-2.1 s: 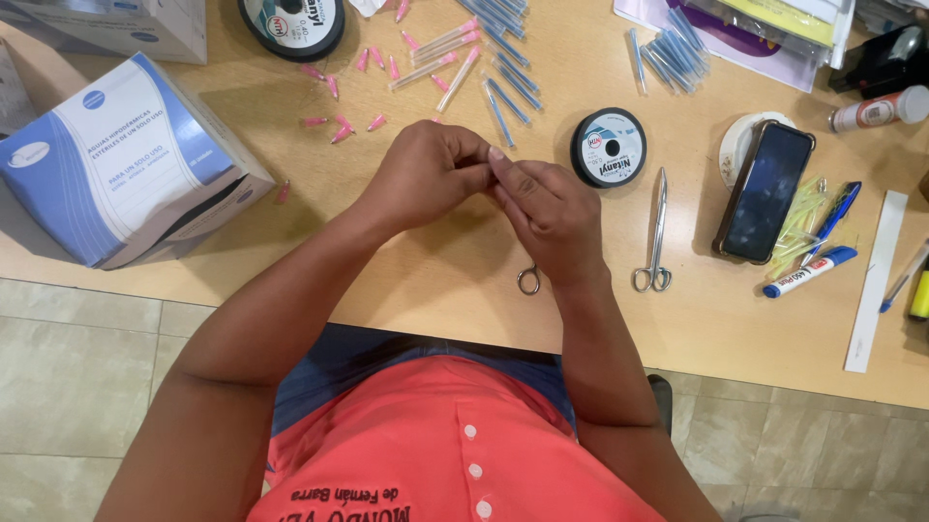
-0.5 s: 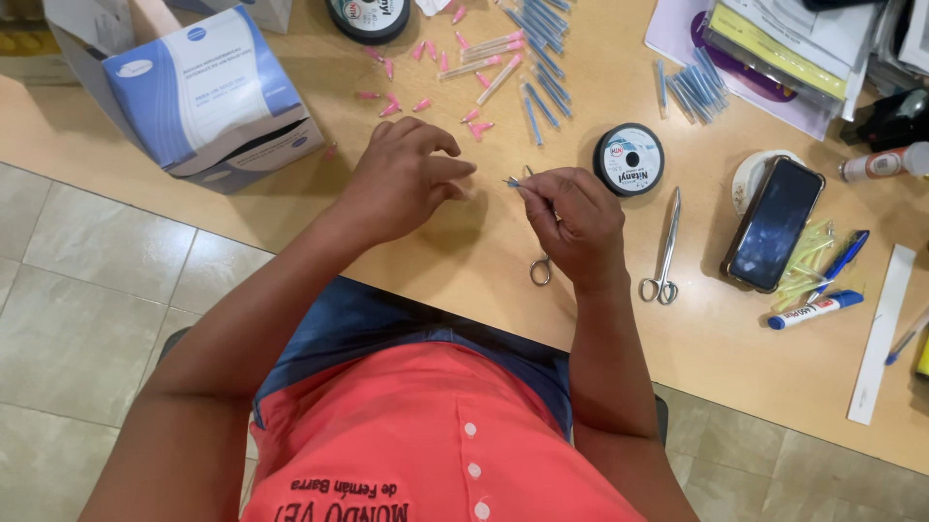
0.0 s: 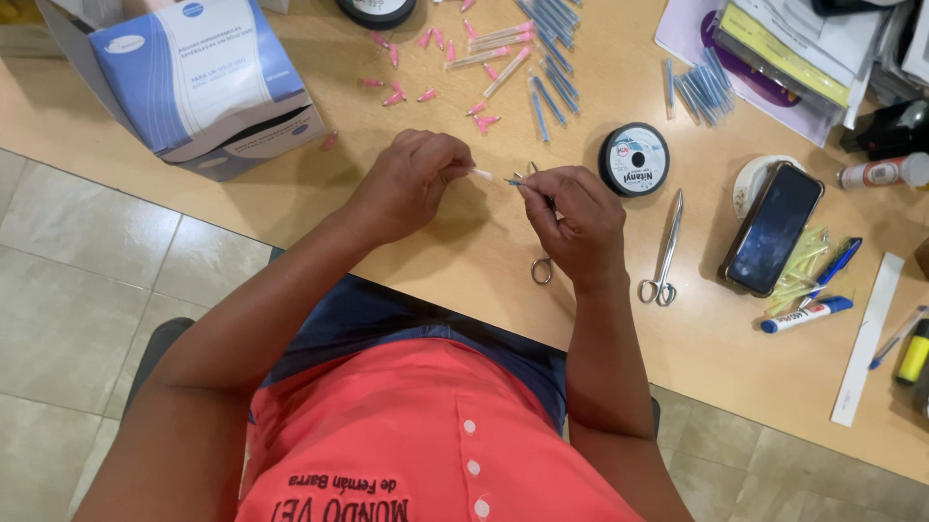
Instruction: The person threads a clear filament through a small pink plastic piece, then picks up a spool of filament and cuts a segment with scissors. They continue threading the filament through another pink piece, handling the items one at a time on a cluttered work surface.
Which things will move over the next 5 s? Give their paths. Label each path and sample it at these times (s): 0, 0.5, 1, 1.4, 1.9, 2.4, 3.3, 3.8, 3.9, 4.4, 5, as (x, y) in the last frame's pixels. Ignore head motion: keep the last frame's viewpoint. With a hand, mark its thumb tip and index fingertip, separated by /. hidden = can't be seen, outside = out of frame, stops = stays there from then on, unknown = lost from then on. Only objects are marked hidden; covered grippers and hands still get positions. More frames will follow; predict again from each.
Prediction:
coiled blue filament: (515, 181) (508, 182) (519, 172) (542, 168) (542, 159) (537, 160) (549, 152) (540, 159) (536, 160) (539, 157) (544, 154)
clear plastic needle cap: (480, 173) (489, 178) (504, 169) (512, 166) (521, 162) (530, 158) (542, 146) hidden hidden hidden (538, 148)
left hand: (467, 167)/(468, 160) (473, 174)/(473, 168) (501, 172)/(514, 164) (532, 168)/(533, 169) (533, 163)/(533, 166) (526, 158)/(538, 151) (543, 150)/(551, 143) (535, 159)/(544, 153) (529, 164)/(538, 157) (534, 158)/(537, 146) (540, 151)/(549, 147)
right hand: (526, 178)/(524, 182) (514, 180)/(514, 180) (532, 170)/(530, 171) (549, 166)/(550, 167) (550, 165)/(549, 163) (551, 162)/(550, 164) (559, 150)/(560, 154) (549, 157)/(550, 161) (546, 158)/(547, 163) (543, 160)/(547, 161) (558, 153)/(557, 161)

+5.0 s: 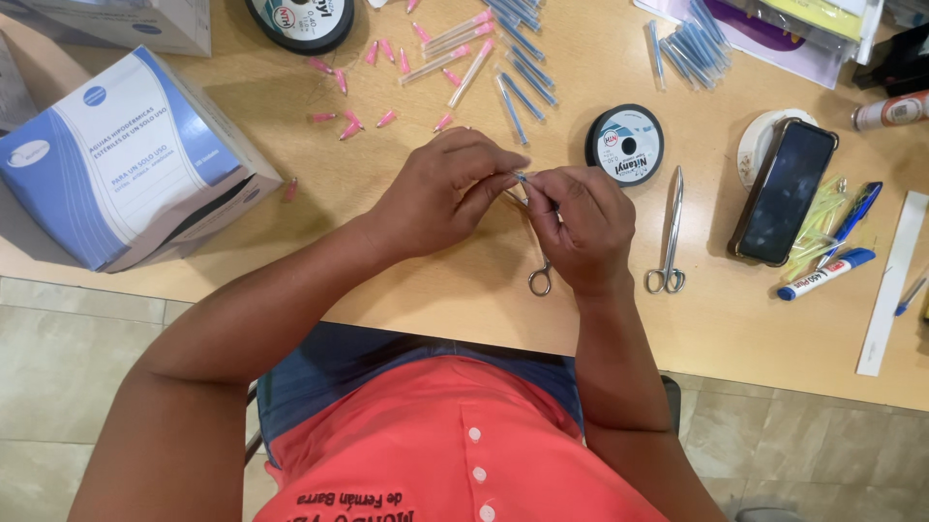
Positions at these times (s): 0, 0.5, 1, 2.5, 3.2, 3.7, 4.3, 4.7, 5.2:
coiled blue filament: (521, 177) (521, 182) hidden (520, 189) (528, 179) (530, 186) (525, 196) (519, 192) (523, 201)
left hand: (516, 175)/(525, 169) (513, 188)/(516, 180) (503, 191)/(506, 190) (518, 187)/(524, 169) (516, 171)/(525, 169) (524, 193)/(531, 189) (517, 202)/(513, 197) (515, 194)/(515, 190) (519, 203)/(519, 196)
right hand: (536, 174)/(536, 182) (526, 177)/(530, 184) (520, 189)/(522, 189) (529, 187)/(536, 190) (509, 204)/(544, 138) (531, 189)/(540, 170) (507, 222)/(526, 169) (522, 197)/(525, 192) (514, 209)/(532, 172)

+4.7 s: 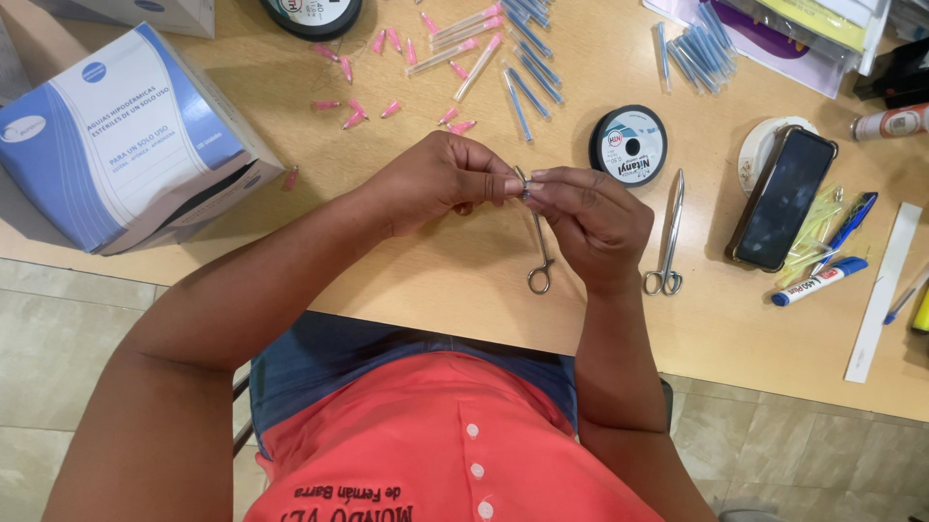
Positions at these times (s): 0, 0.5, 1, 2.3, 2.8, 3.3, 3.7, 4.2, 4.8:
coiled blue filament: (524, 187) (527, 197) (525, 194) (524, 191) (524, 191) (523, 190) (525, 189) (525, 177) (516, 164)
clear plastic needle cap: hidden hidden hidden hidden hidden hidden (521, 191) (523, 177) (515, 166)
left hand: (520, 190)/(519, 186) (523, 199)/(524, 191) (523, 194)/(525, 187) (519, 194)/(524, 188) (518, 187)/(521, 181) (519, 198)/(522, 188) (515, 194)/(526, 184) (512, 185)/(520, 156) (510, 182)/(508, 150)
right hand: (527, 192)/(530, 187) (518, 205)/(538, 167) (524, 200)/(529, 194) (522, 201)/(533, 174) (520, 194)/(525, 182) (523, 196)/(530, 186) (528, 192)/(538, 185) (525, 177)/(537, 165) (523, 163)/(531, 159)

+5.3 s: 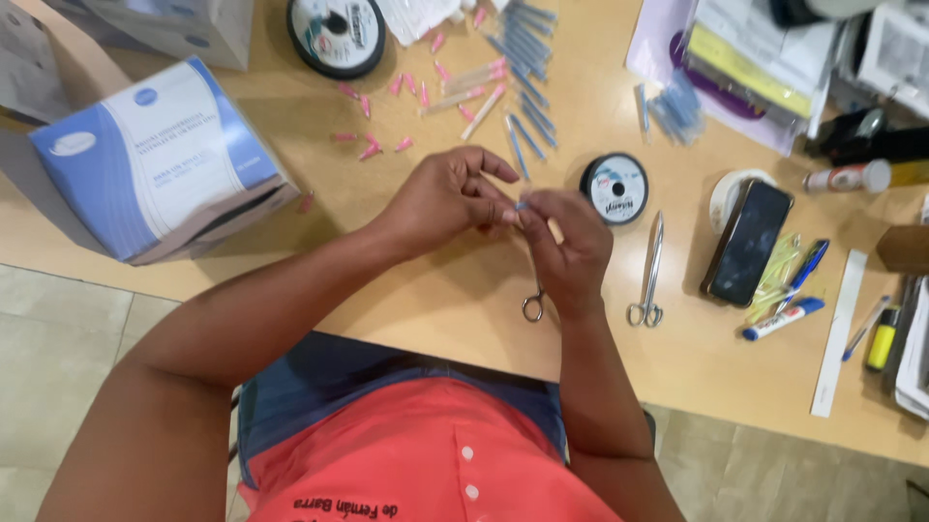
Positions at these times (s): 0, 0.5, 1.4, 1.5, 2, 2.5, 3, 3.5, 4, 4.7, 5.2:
coiled blue filament: (523, 204) (558, 158) (533, 145) stops
clear plastic needle cap: (523, 204) (558, 158) (533, 145) stops
needle with pink hub: (493, 99) (493, 99) (493, 99) (509, 91) (538, 140) hidden hidden hidden (533, 203) (508, 233) (508, 226)
clear plastic needle cap: (480, 116) (480, 116) (480, 116) (501, 101) hidden hidden hidden hidden (517, 201) hidden hidden
left hand: (513, 218)/(513, 178) (480, 106)/(475, 87) (480, 118)/(470, 102) (472, 108)/(465, 105) (494, 162)/(500, 149) (515, 187)/(515, 194) (499, 199)/(515, 200) (506, 199)/(500, 213) (523, 197)/(525, 209) (465, 216)/(469, 204) (505, 193)/(501, 167)
right hand: (519, 204)/(526, 201) (565, 173)/(571, 174) (517, 178)/(525, 171) (519, 179)/(523, 174) (550, 171)/(556, 172) (532, 164)/(536, 196) (524, 182)/(535, 211) (525, 185)/(527, 213) (534, 187)/(536, 214) (503, 232)/(516, 219) (589, 192)/(645, 122)

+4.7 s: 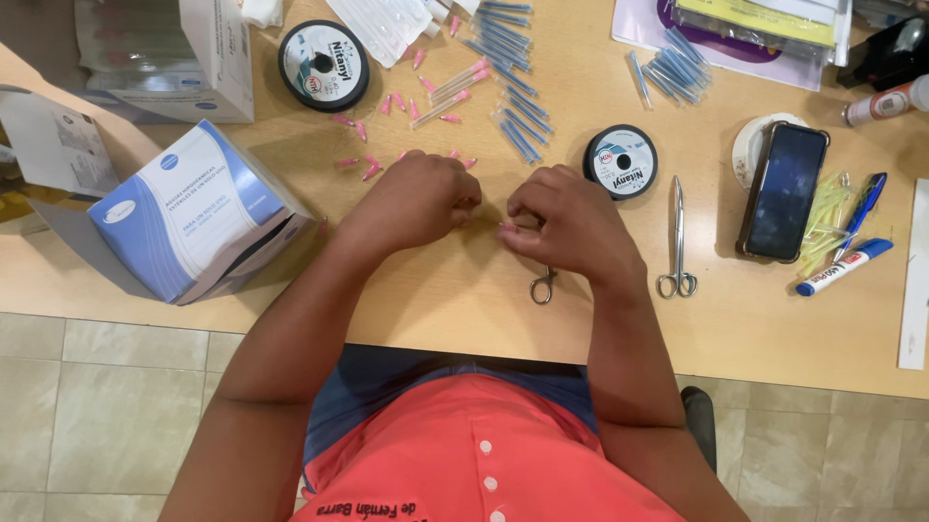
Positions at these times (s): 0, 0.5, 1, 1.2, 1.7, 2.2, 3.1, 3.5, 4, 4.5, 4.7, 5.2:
black Nitanyl filament spool: (621, 161) (610, 151) (539, 182) (545, 176) (553, 168) (586, 162) (708, 128) (633, 133) (628, 120) (623, 113) (633, 112) (633, 109)
left hand: (466, 220)/(469, 208) (495, 191)/(489, 167) (520, 213)/(531, 155) (514, 220)/(524, 143) (514, 185)/(494, 148) (502, 166)/(490, 154) (444, 103)/(447, 94) (440, 100)/(450, 131) (528, 228)/(523, 235) (479, 152)/(486, 192) (522, 201)/(518, 166) (470, 165)/(491, 187)
right hand: (505, 229)/(515, 214) (582, 174)/(624, 94) (498, 236)/(574, 154) (501, 232)/(592, 151) (550, 214)/(581, 123) (598, 206)/(623, 113) (641, 140)/(674, 118) (567, 153)/(613, 123) (573, 144)/(605, 129) (593, 135)/(608, 129) (603, 132)/(617, 128) (604, 130)/(622, 122)

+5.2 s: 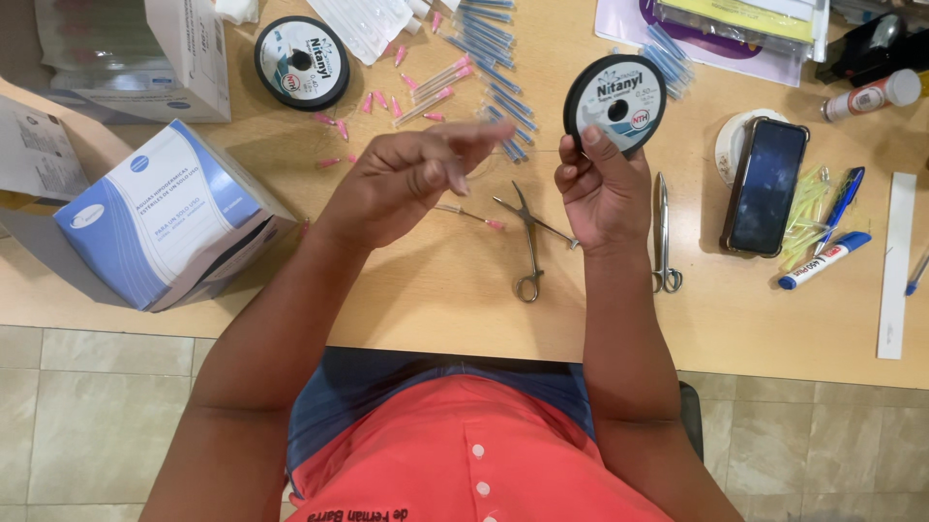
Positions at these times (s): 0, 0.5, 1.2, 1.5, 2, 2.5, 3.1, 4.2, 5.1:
black Nitanyl filament spool: (615, 106) (639, 107) (669, 102) (664, 105) (687, 104) (585, 111) (514, 155) (612, 117) (609, 120)
left hand: (449, 164)/(471, 186) (474, 170)/(482, 151) (376, 92)/(382, 117) (339, 80)/(349, 106) (323, 75)/(341, 100) (370, 87)/(356, 119) (521, 225)/(495, 162) (438, 109)/(469, 117) (485, 149)/(502, 165)
right hand: (586, 127)/(604, 119) (601, 123)/(625, 116) (620, 122)/(646, 105) (635, 122)/(678, 100) (655, 118)/(695, 105) (564, 137)/(595, 112) (498, 176)/(544, 150) (597, 131)/(641, 113) (484, 205)/(502, 134)

